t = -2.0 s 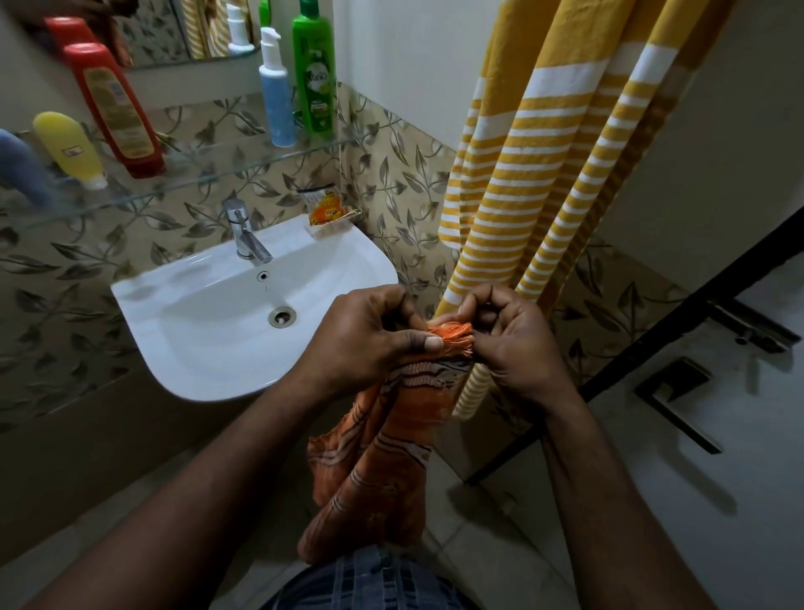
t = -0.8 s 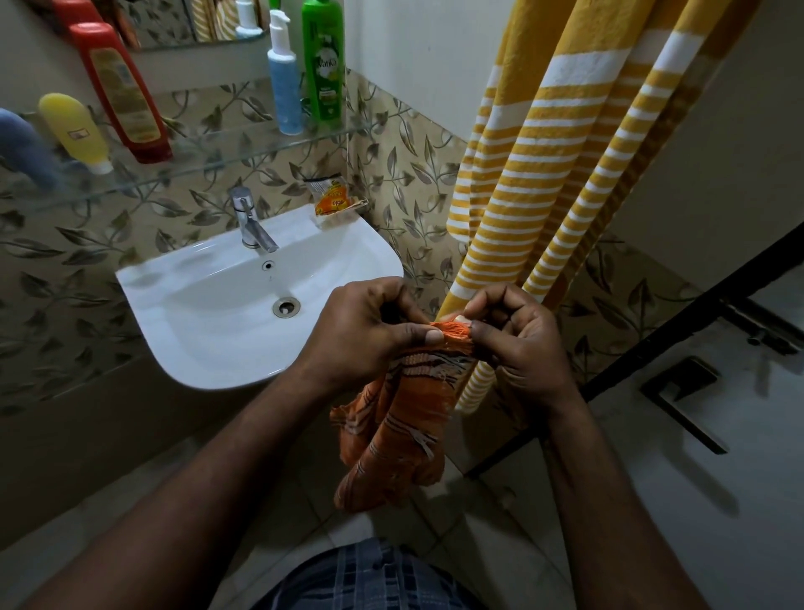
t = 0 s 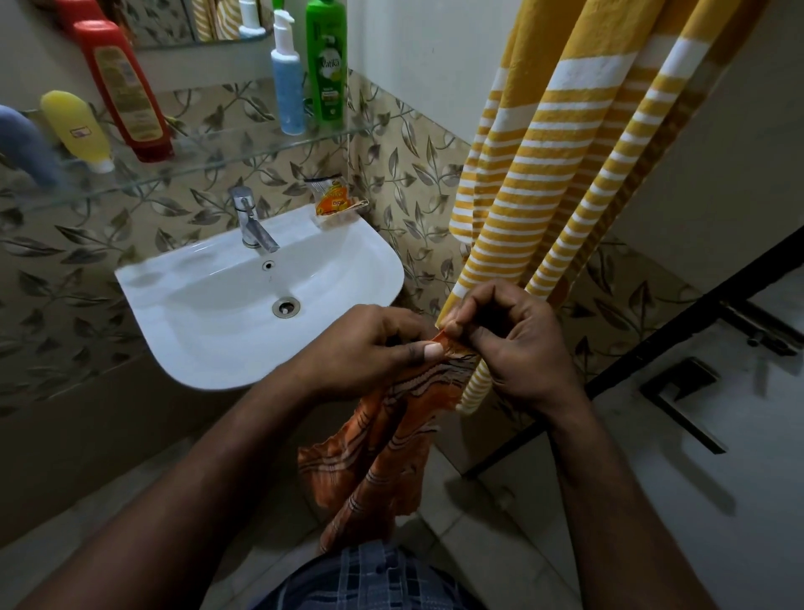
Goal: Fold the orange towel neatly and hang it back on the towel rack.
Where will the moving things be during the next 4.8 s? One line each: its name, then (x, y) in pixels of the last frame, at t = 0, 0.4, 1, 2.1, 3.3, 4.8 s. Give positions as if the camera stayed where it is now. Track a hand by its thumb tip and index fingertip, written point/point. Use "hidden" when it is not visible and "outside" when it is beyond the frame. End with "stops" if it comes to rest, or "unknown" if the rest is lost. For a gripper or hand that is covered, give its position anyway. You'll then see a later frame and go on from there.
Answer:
orange plaid towel: (387, 438) (398, 436) (415, 418) (407, 447) (416, 441) (449, 427)
left hand: (439, 346)/(441, 348) (440, 343)/(432, 345) (448, 329)/(438, 327) (451, 339)/(455, 333) (445, 323)/(439, 308) (450, 360)/(452, 349)
right hand: (455, 326)/(460, 319) (466, 320)/(481, 323) (492, 298)/(505, 305) (463, 328)/(460, 284) (469, 301)/(461, 300) (522, 282)/(513, 293)

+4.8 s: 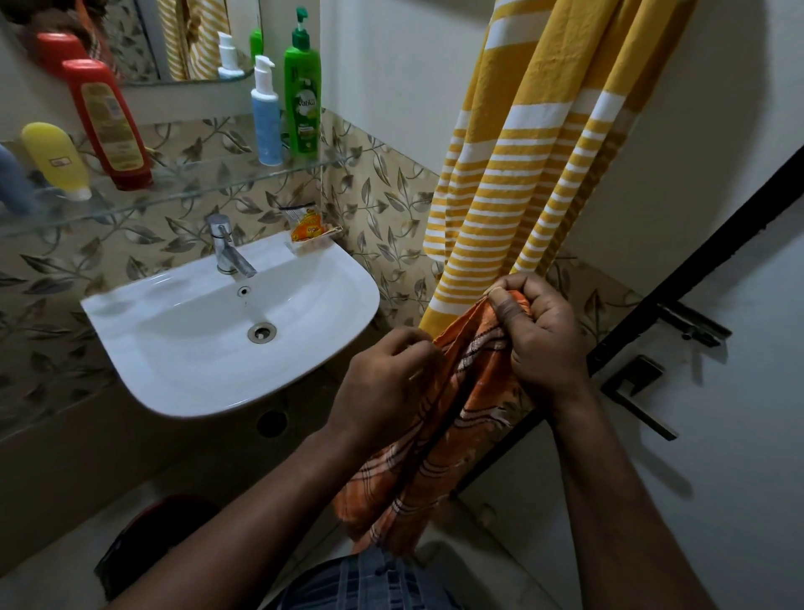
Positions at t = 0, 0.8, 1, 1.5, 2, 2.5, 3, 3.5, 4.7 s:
orange plaid towel: (440, 421) (449, 416) (444, 419) (429, 438) (428, 436) (427, 435) (418, 434) (407, 418) (403, 428)
left hand: (436, 361)/(437, 353) (433, 350)/(418, 354) (436, 345)/(429, 330) (439, 342)/(442, 345) (425, 332)/(425, 336) (426, 332)/(427, 333) (419, 338)/(422, 338) (407, 327)/(407, 328) (411, 329)/(410, 333)
right hand: (495, 286)/(489, 296) (514, 286)/(505, 297) (519, 286)/(510, 298) (461, 345)/(458, 330) (449, 346)/(460, 336) (461, 334)/(469, 334) (486, 348)/(486, 342) (490, 340)/(505, 331) (484, 346)/(466, 351)

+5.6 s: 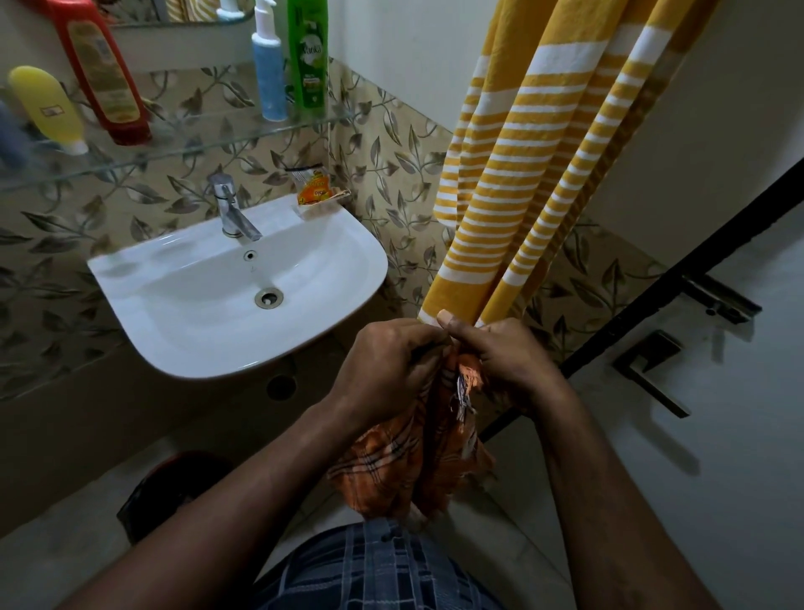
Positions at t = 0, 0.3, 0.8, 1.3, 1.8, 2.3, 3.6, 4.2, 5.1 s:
orange plaid towel: (417, 443) (413, 451) (401, 452) (418, 411) (450, 394) (455, 402) (490, 380) (489, 374) (503, 369)
left hand: (441, 346)/(448, 334) (442, 350)/(448, 337) (443, 357)/(424, 353) (437, 357)/(429, 340) (480, 315)/(471, 304) (493, 338)/(479, 316) (500, 327)/(494, 317) (492, 327)/(479, 322) (516, 344)/(503, 339)
right hand: (439, 317)/(445, 352) (426, 332)/(426, 343) (412, 365)/(425, 374) (473, 276)/(469, 285) (494, 250)/(489, 265) (523, 232)/(513, 242) (569, 222)/(564, 227) (572, 216)/(569, 219) (570, 221)/(571, 228)

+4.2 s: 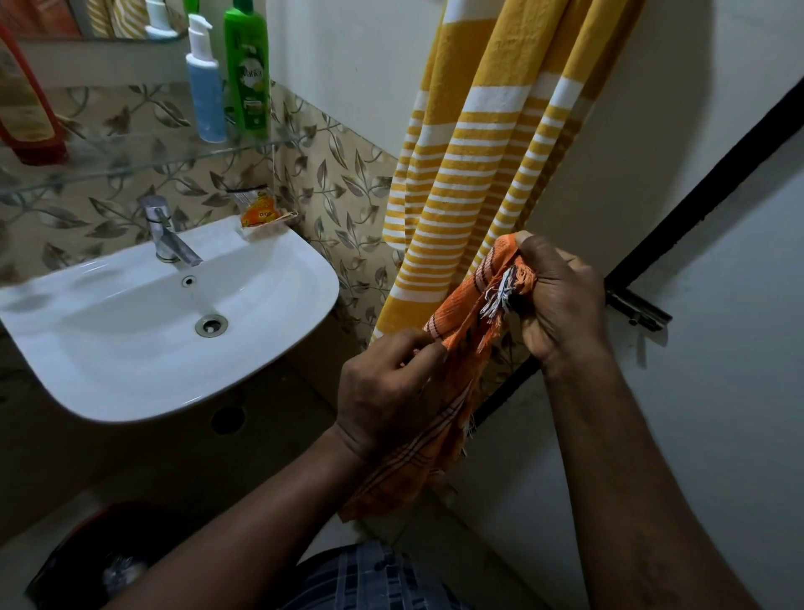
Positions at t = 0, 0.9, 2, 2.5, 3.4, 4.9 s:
orange plaid towel: (442, 396) (456, 389) (401, 413) (394, 418) (356, 446) (425, 409)
left hand: (443, 350)/(431, 345) (467, 364)/(454, 359) (397, 362)/(401, 362) (390, 353)/(382, 356) (392, 370)/(387, 359) (398, 383)/(387, 375)
right hand: (510, 242)/(508, 245) (509, 246)/(510, 252) (507, 294)/(504, 306) (492, 298)/(493, 315) (410, 351)/(414, 346) (510, 299)/(515, 307)

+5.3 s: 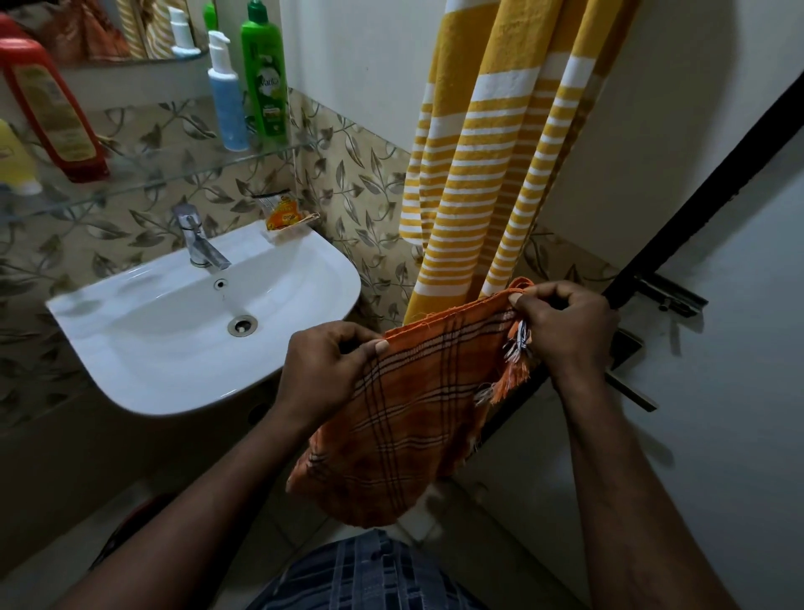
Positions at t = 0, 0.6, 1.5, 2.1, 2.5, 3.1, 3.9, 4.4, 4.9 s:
orange plaid towel: (412, 405) (405, 394) (384, 425) (432, 391) (452, 394) (453, 405) (431, 397) (422, 397) (417, 398)
left hand: (384, 341)/(382, 340) (381, 313)/(381, 314) (379, 362)/(377, 343) (383, 404)/(379, 407) (396, 433)/(395, 425) (373, 442)/(368, 438) (339, 351)/(327, 349) (330, 336)/(334, 324) (328, 323)/(324, 327)
right hand: (517, 290)/(522, 297) (524, 293)/(528, 295) (438, 339)/(439, 337) (486, 300)/(487, 298) (527, 296)/(531, 296) (519, 309)/(517, 311) (522, 309)/(520, 313) (520, 314)/(517, 312) (520, 318)/(519, 315)

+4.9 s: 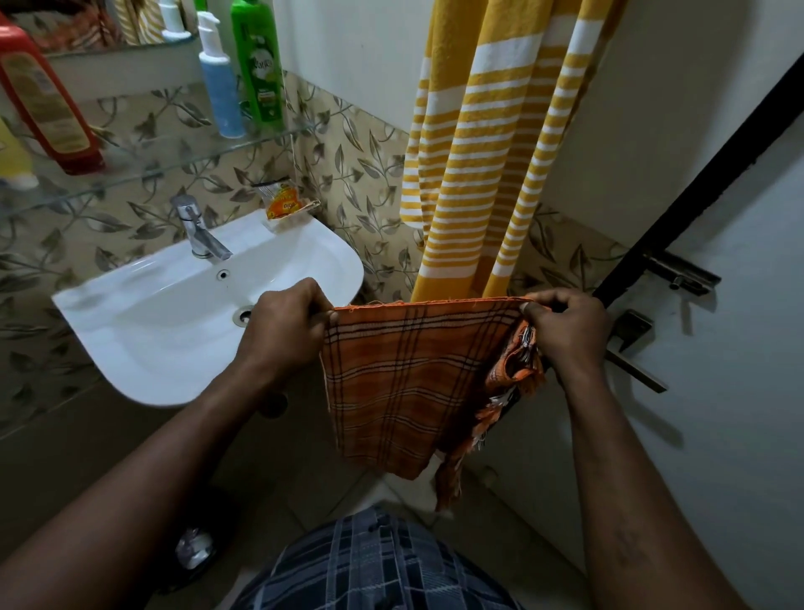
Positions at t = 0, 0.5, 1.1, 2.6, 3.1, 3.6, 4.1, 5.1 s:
orange plaid towel: (421, 384) (418, 383) (393, 396) (401, 395) (398, 391) (372, 378) (368, 375) (384, 379)
left hand: (329, 310)/(325, 314) (332, 308)/(329, 305) (331, 306)/(333, 305) (374, 250)/(404, 251) (392, 249)/(412, 244) (398, 224)/(411, 209) (412, 233)/(406, 245) (416, 236)/(414, 236)
right hand: (525, 301)/(524, 298) (526, 306)/(524, 304) (512, 325)/(511, 325) (480, 330)/(468, 323) (427, 281)/(416, 271) (410, 274)/(404, 267) (426, 278)/(406, 261) (434, 254)/(456, 226)

